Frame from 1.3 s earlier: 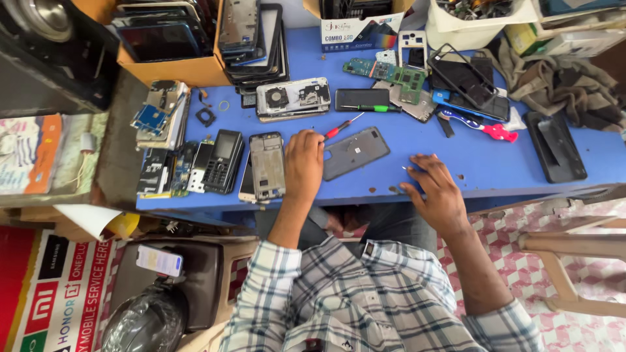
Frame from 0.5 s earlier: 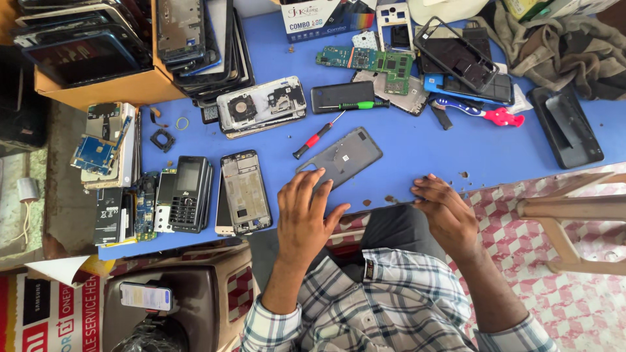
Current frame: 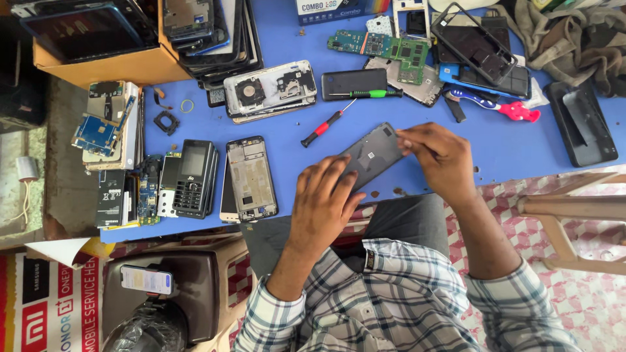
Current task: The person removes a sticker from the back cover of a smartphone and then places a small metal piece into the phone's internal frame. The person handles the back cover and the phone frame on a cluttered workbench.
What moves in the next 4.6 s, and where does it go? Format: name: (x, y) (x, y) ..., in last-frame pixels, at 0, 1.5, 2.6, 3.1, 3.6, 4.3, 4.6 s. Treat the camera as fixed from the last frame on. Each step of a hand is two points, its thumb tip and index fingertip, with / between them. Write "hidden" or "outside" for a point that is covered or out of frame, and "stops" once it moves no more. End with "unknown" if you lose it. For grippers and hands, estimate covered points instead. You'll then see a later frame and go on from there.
dark grey smartphone back cover: (365, 159) (366, 152) (373, 151) (364, 144) (368, 146) (375, 147) (373, 140)
left hand: (363, 199)/(351, 178) (346, 164)/(358, 146) (358, 151)/(354, 137) (362, 137)/(355, 135) (364, 140)/(362, 133) (386, 132)/(383, 129) (387, 130)/(382, 127)
right hand: (408, 141)/(400, 132) (403, 139)/(399, 126) (410, 134)/(397, 124) (403, 134)/(393, 123) (390, 131)/(385, 119) (391, 142)/(390, 128) (391, 132)/(395, 123)

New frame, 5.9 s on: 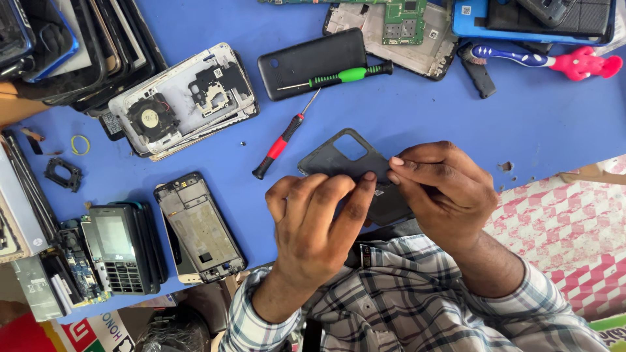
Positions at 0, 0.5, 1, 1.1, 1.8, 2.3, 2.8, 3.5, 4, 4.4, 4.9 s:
dark grey smartphone back cover: (362, 180) (359, 181) (360, 181) (360, 180) (361, 177) (362, 178) (363, 175) (365, 177) (365, 174) (363, 162) (363, 168)
dark grey sticker scrap: hidden hidden hidden hidden hidden hidden hidden (365, 196) (345, 202) (312, 196) (281, 195)
left hand: (369, 194)/(368, 176) (373, 191)/(366, 187) (372, 199)/(367, 190) (370, 201)/(367, 189) (376, 194)/(370, 174) (379, 199)/(375, 189) (377, 202)/(373, 191) (369, 206)/(360, 203) (350, 214)/(340, 208) (321, 204)/(305, 200) (267, 206)/(259, 201)
right hand: (391, 168)/(399, 162) (389, 168)/(398, 162) (394, 167)/(401, 162) (394, 165)/(402, 161) (393, 165)/(400, 160) (394, 164)/(403, 161) (394, 161)/(404, 159) (397, 160)/(404, 155) (397, 157)/(405, 153) (394, 151)/(396, 138) (397, 150)/(395, 144)

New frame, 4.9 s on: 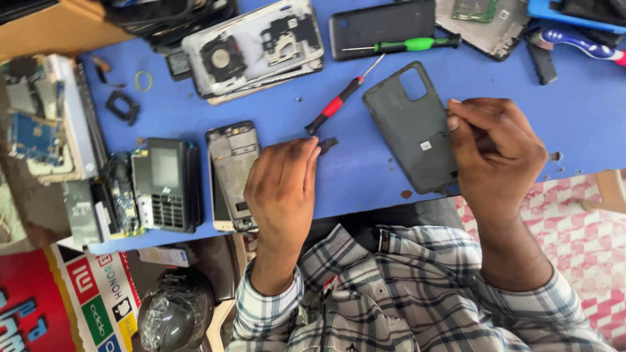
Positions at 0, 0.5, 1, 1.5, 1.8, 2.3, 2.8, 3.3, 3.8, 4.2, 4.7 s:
dark grey smartphone back cover: (415, 129) (417, 148) (399, 162) (386, 153) (386, 148) (388, 147) (390, 147) (387, 149) (383, 150) (383, 150) (378, 146)
left hand: (316, 149)/(311, 140) (379, 182)/(341, 146) (377, 165)/(366, 135) (359, 154)/(351, 132) (360, 152)/(353, 134) (370, 154)/(365, 143) (372, 157)/(367, 145) (368, 152)/(357, 148) (365, 152)/(354, 147) (367, 154)/(355, 152) (361, 152)/(349, 154)
right hand: (453, 114)/(454, 107) (458, 132)/(460, 121) (479, 137)/(475, 129) (473, 125)/(477, 118) (438, 112)/(438, 104) (406, 159)/(424, 140) (415, 137)/(431, 137) (419, 146)/(428, 150) (400, 171)/(425, 138) (408, 152)/(418, 151) (404, 156)/(423, 136)

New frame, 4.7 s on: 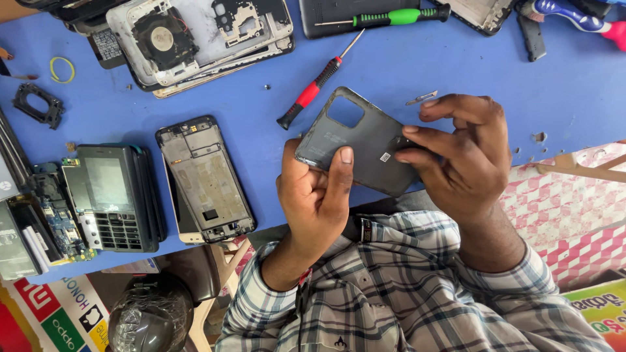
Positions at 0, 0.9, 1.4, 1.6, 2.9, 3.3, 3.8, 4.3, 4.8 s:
dark grey smartphone back cover: (365, 144) (369, 148) (358, 143) (357, 140) (351, 137) (349, 136) (317, 151) (330, 149) (343, 150)
small grey sticker scrap with thin tail: hidden hidden hidden hidden hidden (447, 96) (433, 57) (445, 57) (445, 57)
left hand: (346, 152)/(331, 154) (347, 155)/(332, 146) (339, 150)/(326, 149) (333, 147)/(319, 149) (323, 153)/(308, 149) (317, 149)/(303, 147) (291, 167)/(259, 151) (304, 164)/(275, 145) (327, 159)/(302, 141)
right hand: (395, 155)/(416, 132) (394, 149)/(411, 150) (394, 164)/(407, 180) (395, 161)/(410, 176) (437, 135)/(447, 145) (469, 96)/(482, 103) (465, 83)/(461, 75) (421, 135)/(431, 120) (394, 135)/(379, 132)

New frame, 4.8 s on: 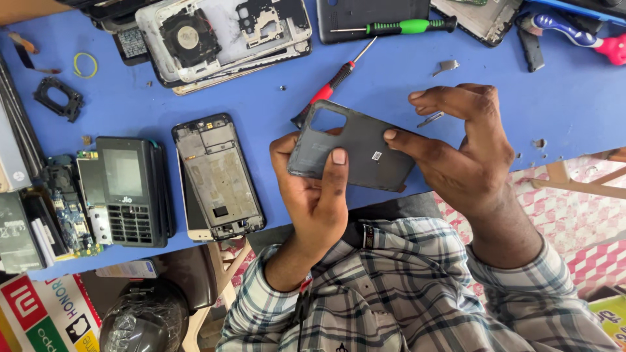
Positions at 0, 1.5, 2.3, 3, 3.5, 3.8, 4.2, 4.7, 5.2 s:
dark grey smartphone back cover: (354, 148) (374, 162) (380, 156) (363, 148) (363, 154) (355, 153) (352, 149) (354, 157) (360, 162)
left hand: (338, 156)/(315, 141) (345, 161)/(339, 144) (372, 147)/(358, 141) (354, 153)/(350, 156) (356, 157)/(350, 150) (350, 154)/(339, 145) (349, 158)/(341, 153) (369, 162)/(365, 145) (372, 163)/(371, 155)
right hand: (402, 133)/(389, 128) (439, 173)/(440, 154) (429, 170)/(432, 155) (406, 149)/(401, 139) (405, 144)/(412, 150) (396, 151)/(403, 158) (384, 162)/(400, 140) (391, 153)/(397, 145) (413, 149)/(411, 157)

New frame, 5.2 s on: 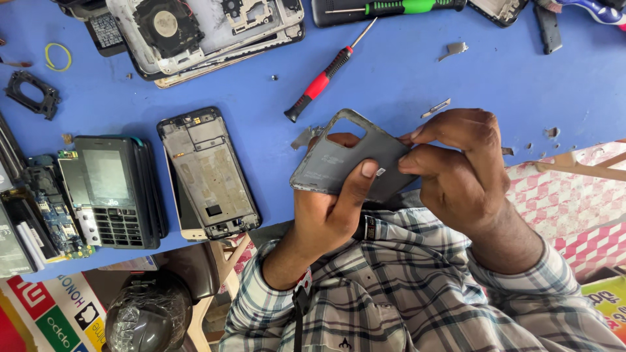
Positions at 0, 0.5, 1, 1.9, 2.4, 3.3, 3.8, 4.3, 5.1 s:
dark grey smartphone back cover: (356, 161) (359, 157) (350, 153) (355, 161) (347, 155) (345, 156) (347, 155) (344, 151) (334, 150)
left hand: (370, 163)/(368, 154) (369, 158)/(372, 135) (364, 158)/(355, 133) (367, 165)/(358, 139) (358, 154)/(367, 137) (361, 159)/(367, 140) (363, 157)/(362, 139) (361, 148)/(372, 133) (345, 147)/(357, 129)
right hand: (414, 149)/(412, 158) (399, 151)/(410, 173) (389, 164)/(413, 159) (405, 154)/(411, 163) (398, 154)/(400, 174) (387, 185)/(408, 160) (388, 158)/(401, 158) (396, 157)/(403, 169) (391, 171)/(390, 177)

